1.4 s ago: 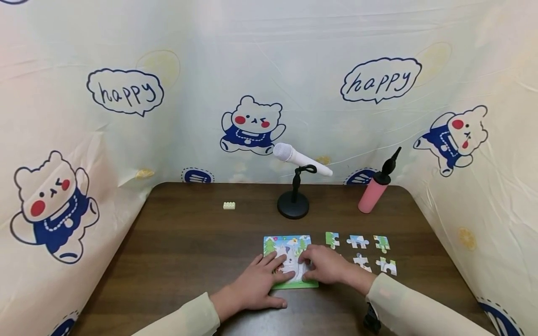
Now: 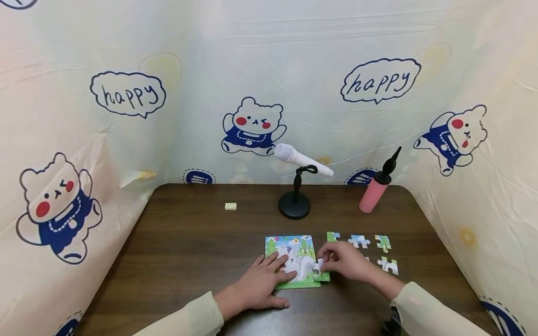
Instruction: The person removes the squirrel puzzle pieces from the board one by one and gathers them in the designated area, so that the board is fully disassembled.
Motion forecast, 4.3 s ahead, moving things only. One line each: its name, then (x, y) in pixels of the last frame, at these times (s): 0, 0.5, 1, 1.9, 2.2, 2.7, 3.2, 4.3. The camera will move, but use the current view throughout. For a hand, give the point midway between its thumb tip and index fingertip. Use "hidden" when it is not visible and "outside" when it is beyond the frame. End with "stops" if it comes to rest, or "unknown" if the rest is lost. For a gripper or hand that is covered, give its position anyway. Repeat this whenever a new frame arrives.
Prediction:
green and white corner puzzle piece: (320, 273) (375, 278) (394, 290) stops
right hand: (312, 264) (366, 270) (385, 283) (385, 282) (369, 265) (305, 256) (283, 268) (281, 273)

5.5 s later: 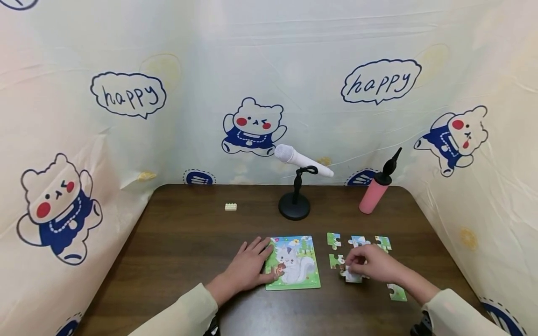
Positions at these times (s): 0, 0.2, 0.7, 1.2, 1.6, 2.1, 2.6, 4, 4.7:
mostly white edge puzzle piece: (351, 274) (365, 282) (371, 291) stops
green and brown corner puzzle piece: (274, 281) (274, 281) (274, 281) (274, 281) (274, 281) (274, 281) (274, 281) (275, 275) (325, 275)
right hand: (340, 269) (351, 275) (357, 284) (356, 285) (354, 283) (299, 269) (269, 278) (270, 268) (317, 267)

